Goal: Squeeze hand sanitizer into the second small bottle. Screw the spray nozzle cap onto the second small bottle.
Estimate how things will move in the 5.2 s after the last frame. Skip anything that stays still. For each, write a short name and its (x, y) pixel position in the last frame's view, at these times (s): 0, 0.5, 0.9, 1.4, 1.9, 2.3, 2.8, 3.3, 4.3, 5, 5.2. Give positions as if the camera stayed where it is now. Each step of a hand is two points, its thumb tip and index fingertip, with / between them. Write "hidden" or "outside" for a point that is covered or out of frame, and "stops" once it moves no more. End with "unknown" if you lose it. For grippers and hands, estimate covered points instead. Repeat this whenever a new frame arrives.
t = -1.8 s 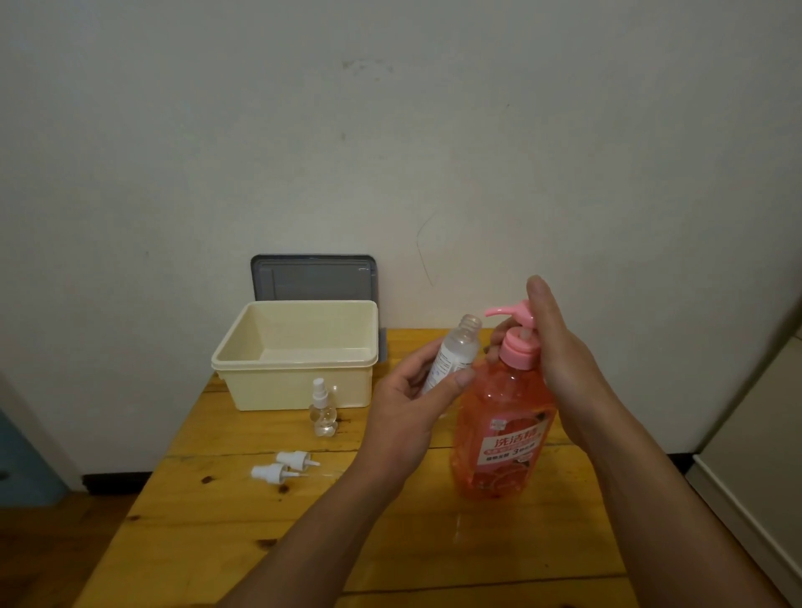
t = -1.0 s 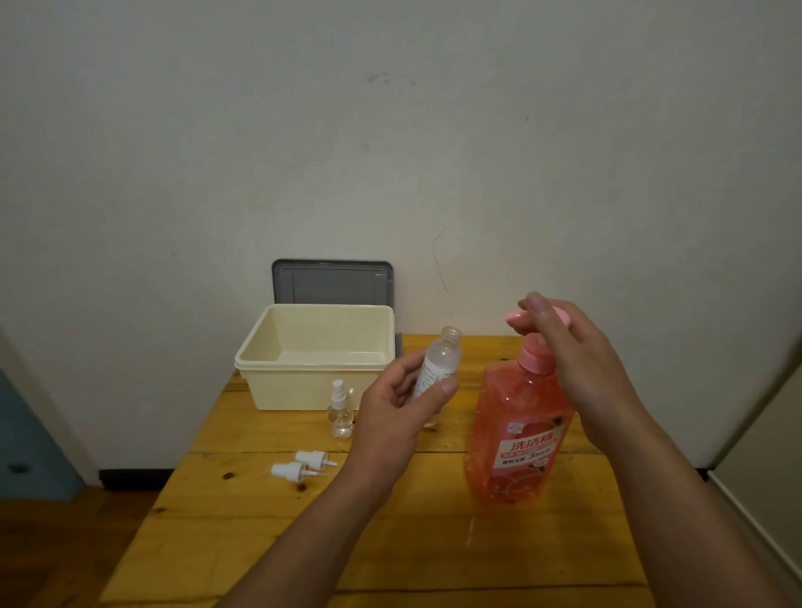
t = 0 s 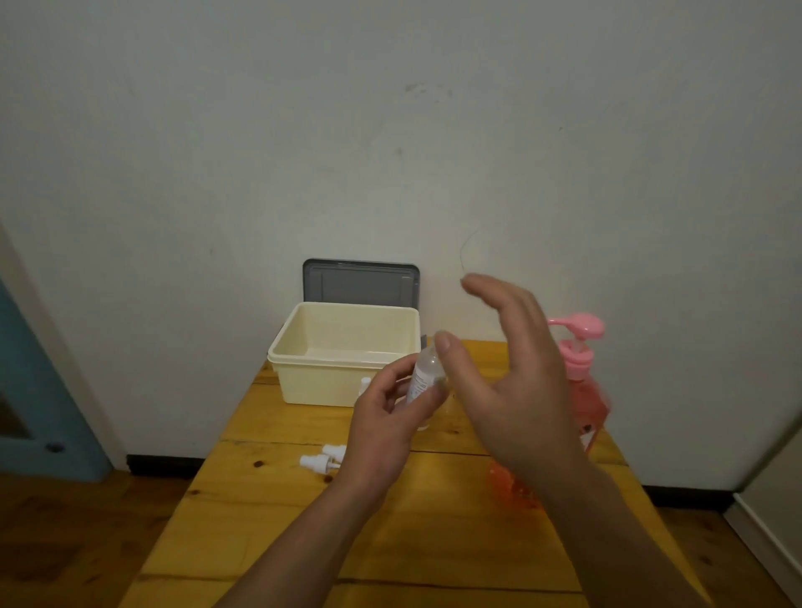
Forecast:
small frosted bottle with white label: (425, 379) (427, 395) (426, 408) (429, 414) (431, 415) (430, 419) (433, 423) (434, 425) (423, 435) (421, 443) (420, 443)
white spray nozzle cap with tube: (335, 451) (335, 451) (335, 451) (335, 451) (339, 449) (358, 430) (358, 390) (347, 378) (393, 379) (414, 393) (413, 393)
white spray nozzle cap with tube: (316, 463) (316, 463) (316, 463) (315, 471) (313, 479) (312, 487) (328, 522) (339, 567) hidden hidden hidden
left hand: (442, 384)/(430, 352) (433, 401)/(428, 371) (429, 419)/(420, 385) (341, 428)/(364, 408) (352, 457)/(363, 438) (365, 434)/(368, 419) (369, 391)/(366, 380) (358, 375)/(362, 365) (407, 394)/(399, 378) (419, 405)/(426, 380) (418, 405)/(427, 379)
right hand: (445, 332)/(460, 279) (413, 397)/(424, 368) (414, 405)/(417, 388) (418, 406)/(424, 383) (418, 407)/(426, 383) (417, 413)/(425, 386) (418, 415)/(426, 390) (420, 417)/(430, 394) (407, 433)/(412, 410) (403, 436)/(407, 414) (403, 436)/(406, 414)

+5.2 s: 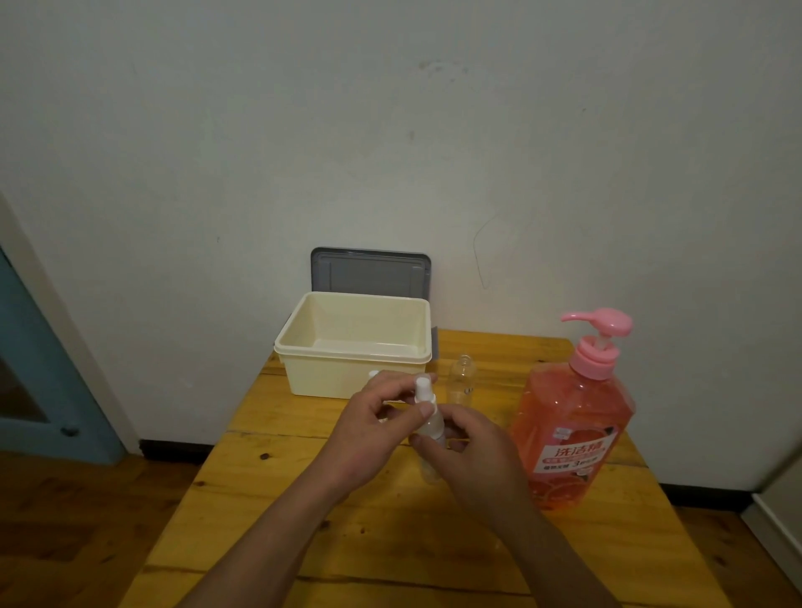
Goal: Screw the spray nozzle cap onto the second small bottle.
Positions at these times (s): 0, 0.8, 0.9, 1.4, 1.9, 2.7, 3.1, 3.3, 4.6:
small frosted bottle with white label: (430, 441) (427, 441) (426, 441) (425, 444) (423, 445) (418, 445) (415, 451) (411, 449) (334, 405)
white spray nozzle cap with tube: (424, 390) (425, 391) (424, 391) (428, 392) (424, 394) (425, 394) (422, 399) (418, 397) (329, 367)
left hand: (428, 402)/(437, 375) (439, 408)/(440, 376) (441, 407)/(440, 374) (436, 403)/(442, 369) (433, 404)/(441, 373) (436, 410)/(436, 381) (430, 416)/(435, 389) (426, 414)/(431, 385) (337, 371)/(335, 348)
right hand: (412, 433)/(416, 410) (411, 428)/(410, 414) (408, 428)/(411, 414) (411, 429)/(410, 412) (409, 428)/(411, 418) (405, 432)/(406, 418) (404, 445)/(402, 434) (400, 443)/(399, 426) (417, 422)/(417, 402)

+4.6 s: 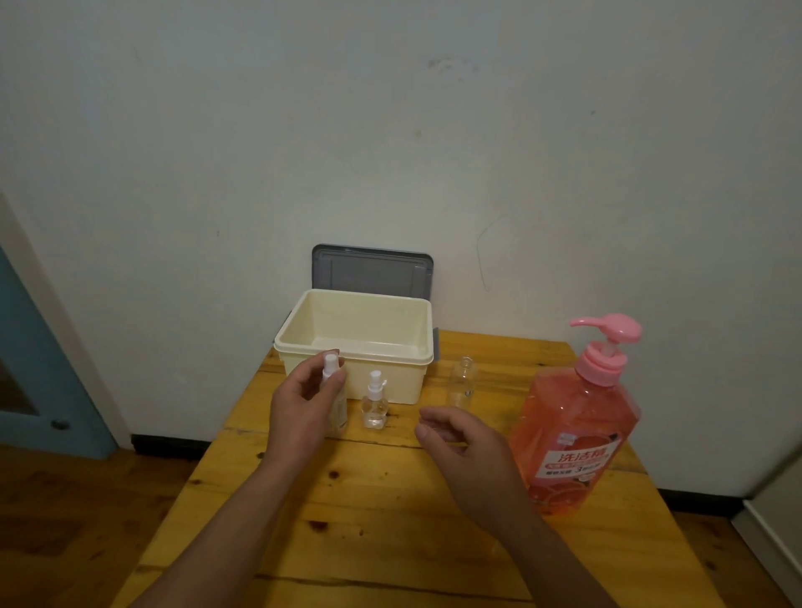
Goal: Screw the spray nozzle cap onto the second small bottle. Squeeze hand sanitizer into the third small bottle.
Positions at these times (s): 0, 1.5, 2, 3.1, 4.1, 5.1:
small clear bottle with sticker: (462, 382) (462, 382) (464, 382) (510, 367) (542, 348) (538, 358)
left hand: (339, 370)/(337, 347) (490, 389)/(466, 357) (484, 388)/(451, 349) (532, 381)/(514, 336) (569, 368)/(541, 330) (553, 386)/(537, 337)
right hand: (420, 424)/(419, 404) (528, 350)/(511, 314) (680, 300)/(676, 257) (647, 296)/(574, 326) (627, 298)/(563, 349) (610, 310)/(565, 362)

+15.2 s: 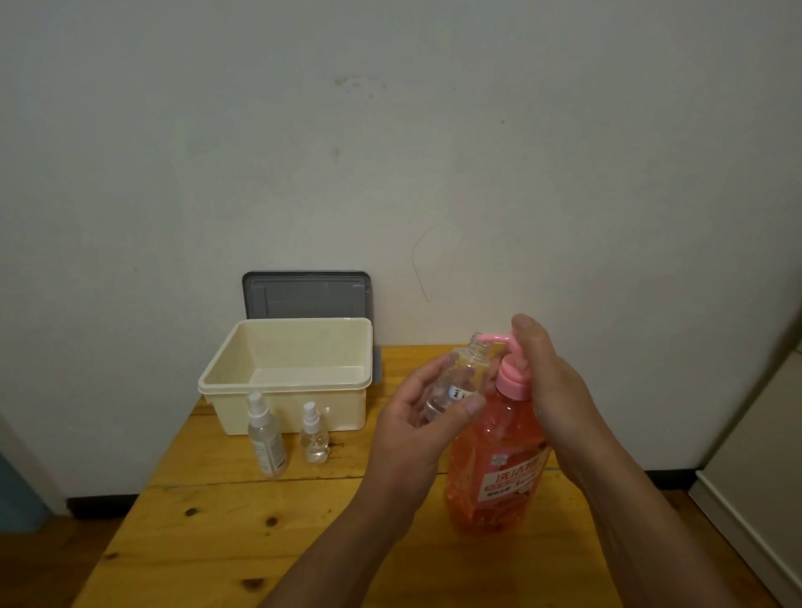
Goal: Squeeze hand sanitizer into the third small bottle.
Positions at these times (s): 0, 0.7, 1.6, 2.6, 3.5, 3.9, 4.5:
right hand: (519, 312)/(467, 361) (519, 312)/(470, 369) (514, 326)/(485, 384) (518, 313)/(465, 361) (516, 322)/(482, 384) (519, 319)/(472, 373) (516, 323)/(489, 382)

